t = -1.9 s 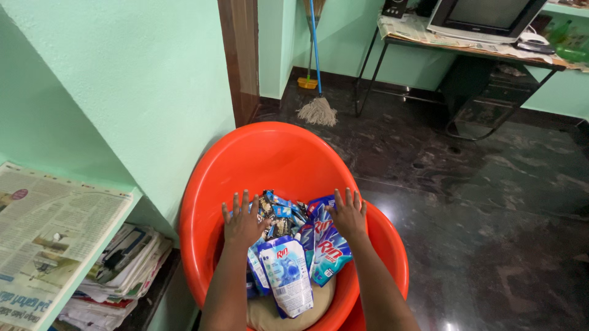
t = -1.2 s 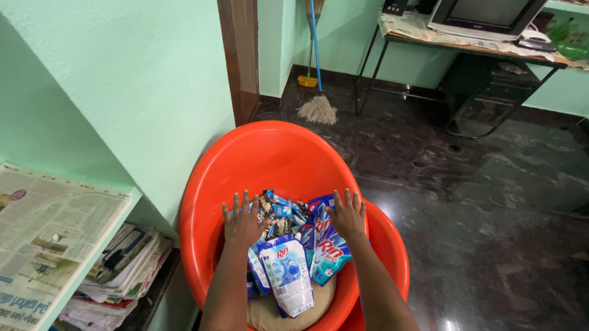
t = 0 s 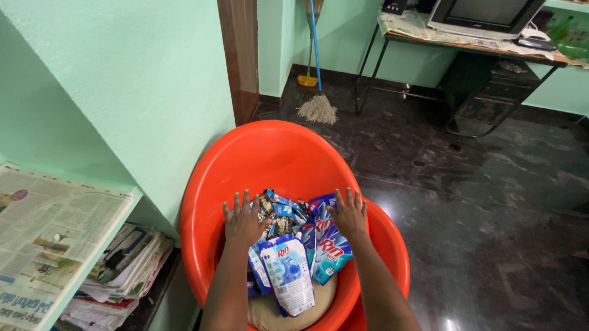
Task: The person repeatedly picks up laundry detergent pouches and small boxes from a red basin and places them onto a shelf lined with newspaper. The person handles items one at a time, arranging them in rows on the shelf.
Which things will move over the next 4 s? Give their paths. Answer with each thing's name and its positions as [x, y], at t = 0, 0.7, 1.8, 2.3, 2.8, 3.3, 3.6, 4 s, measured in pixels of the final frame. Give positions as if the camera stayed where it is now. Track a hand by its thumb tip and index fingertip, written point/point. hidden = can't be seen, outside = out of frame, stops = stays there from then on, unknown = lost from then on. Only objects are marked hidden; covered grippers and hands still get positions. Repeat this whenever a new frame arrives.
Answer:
blue Rin detergent pouch: [287, 273] [287, 273] [291, 273] [293, 262] [206, 248] outside outside hidden
left hand: [270, 219]/[255, 195] [269, 225]/[255, 200] [273, 255]/[269, 254] [297, 260]/[296, 262] [232, 253]/[243, 254] outside outside outside
right hand: [326, 206]/[338, 189] [323, 212]/[334, 195] [292, 253]/[300, 239] [290, 301]/[302, 269] [272, 269]/[275, 259] outside outside outside

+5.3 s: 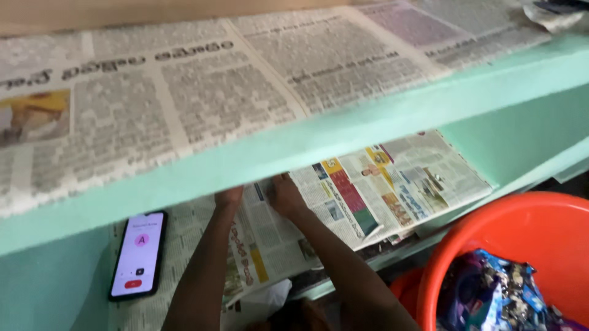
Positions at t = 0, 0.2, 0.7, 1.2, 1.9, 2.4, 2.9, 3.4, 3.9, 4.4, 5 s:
blue Rin detergent pouch: hidden [256, 162] [245, 130] stops
blue Rin detergent pouch: [493, 303] [493, 303] [493, 303] [493, 303] [493, 303] [503, 292] [485, 288] [528, 283] [459, 231] [253, 175] [252, 156]
left hand: [236, 165]/[228, 158] [269, 174]/[227, 156] [281, 195]/[248, 172] [286, 206]/[263, 181] [316, 212]/[309, 193] [491, 292]/[497, 270] [472, 291]/[464, 290] [560, 311]/[550, 297] [417, 290]/[400, 223] [256, 199]/[238, 172] [256, 200]/[229, 171]
right hand: [270, 189]/[273, 172] [282, 197]/[285, 173] [301, 218]/[300, 197] [300, 218]/[293, 190] [374, 213]/[380, 200] [505, 299]/[507, 293] [483, 312]/[494, 301] [514, 308]/[515, 301] [477, 238]/[468, 238] [278, 156]/[280, 157] [263, 201]/[278, 174]

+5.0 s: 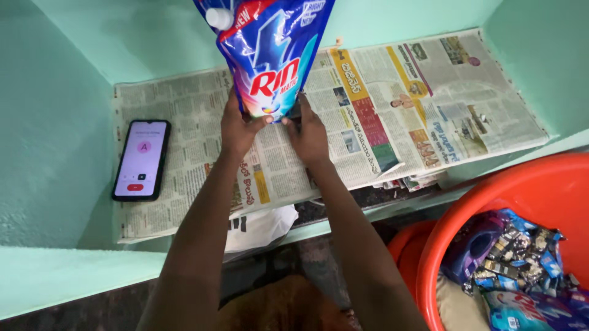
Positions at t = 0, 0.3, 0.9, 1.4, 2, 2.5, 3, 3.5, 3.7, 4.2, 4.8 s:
blue Rin detergent pouch: [272, 60] [272, 62] [271, 45] stops
blue Rin detergent pouch: [520, 308] [520, 308] [520, 308] [520, 308] [520, 308] [510, 276] [556, 281] [506, 261] [409, 209] [261, 120] [270, 113]
left hand: [274, 117]/[246, 79] [273, 116]/[240, 84] [301, 142]/[270, 110] [499, 239]/[522, 205] [520, 302]/[529, 283] [533, 297]/[525, 295] [580, 313]/[565, 310] [473, 289]/[461, 230] [397, 255]/[378, 210] [267, 151]/[240, 126] [272, 146]/[240, 122]
right hand: [282, 121]/[302, 92] [283, 122]/[300, 90] [317, 157]/[319, 128] [507, 252]/[516, 234] [526, 306]/[530, 302] [513, 294]/[512, 288] [551, 307]/[554, 299] [575, 271]/[562, 264] [471, 202]/[456, 211] [298, 113]/[304, 99] [290, 167]/[315, 131]

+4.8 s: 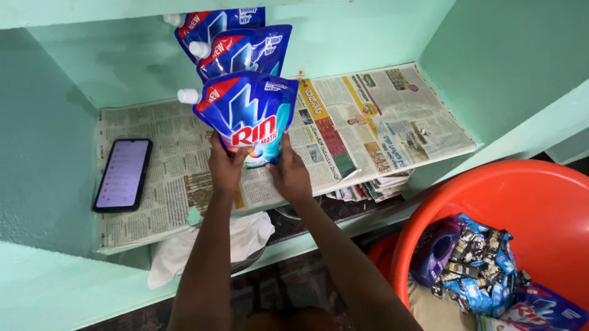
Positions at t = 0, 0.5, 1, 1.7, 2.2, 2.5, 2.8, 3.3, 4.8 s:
blue Rin detergent pouch: outside outside outside outside [530, 326] [511, 318] [505, 307] [557, 253] [308, 59]
left hand: [252, 147]/[224, 127] [253, 156]/[219, 128] [250, 168]/[219, 139] [462, 259]/[476, 238] outside/[511, 325] outside/[509, 330] [482, 323]/[481, 314] [495, 269]/[496, 237] [300, 103]/[270, 93]
right hand: [268, 166]/[289, 133] [271, 166]/[290, 134] [282, 179]/[288, 147] [475, 257]/[475, 245] outside outside [508, 324]/[508, 327] outside [311, 109]/[317, 96]

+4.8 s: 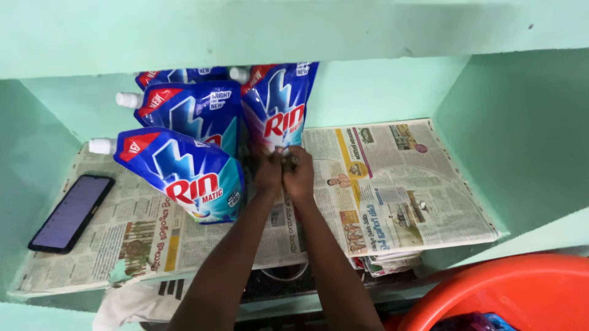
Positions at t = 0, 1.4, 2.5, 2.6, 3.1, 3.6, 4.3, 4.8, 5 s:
blue Rin detergent pouch: [279, 109] [281, 89] stops
blue Rin detergent pouch: outside outside outside outside outside outside [395, 211] [283, 132] [280, 137]
left hand: [281, 151]/[249, 138] [457, 286]/[468, 274] outside outside outside outside [365, 225]/[358, 200] [274, 146]/[241, 132] [270, 165]/[239, 149]
right hand: [287, 159]/[295, 146] [458, 259]/[460, 240] outside outside outside outside [464, 234]/[470, 246] [314, 131]/[315, 125] [294, 168]/[313, 147]

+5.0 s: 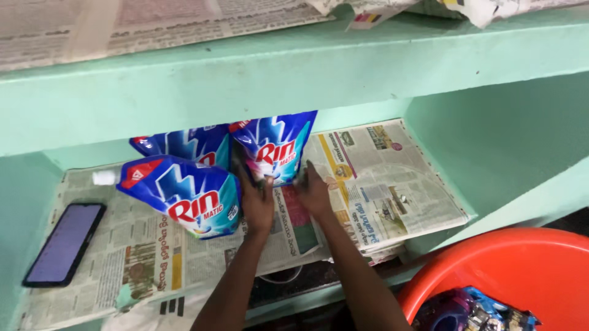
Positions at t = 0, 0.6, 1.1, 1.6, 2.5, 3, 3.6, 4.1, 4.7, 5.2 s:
blue Rin detergent pouch: [275, 147] [265, 138] stops
purple Surf Excel bottle: [446, 313] [446, 313] [446, 313] [436, 311] [481, 322] [327, 195] [286, 175] [278, 162] [272, 161] [270, 161]
left hand: [271, 175]/[239, 162] [269, 186]/[262, 165] [443, 302]/[435, 279] [433, 313]/[422, 294] [456, 317]/[442, 324] [300, 186]/[303, 199] [319, 231]/[295, 198] [270, 220]/[243, 197] [267, 220]/[240, 200] [262, 227]/[240, 202]
right hand: [292, 176]/[308, 154] [295, 204]/[303, 172] [444, 300]/[447, 292] outside outside/[486, 318] [325, 238]/[331, 204] [311, 198]/[311, 189] [304, 200]/[314, 174] [293, 212]/[298, 200] [302, 242]/[304, 230]

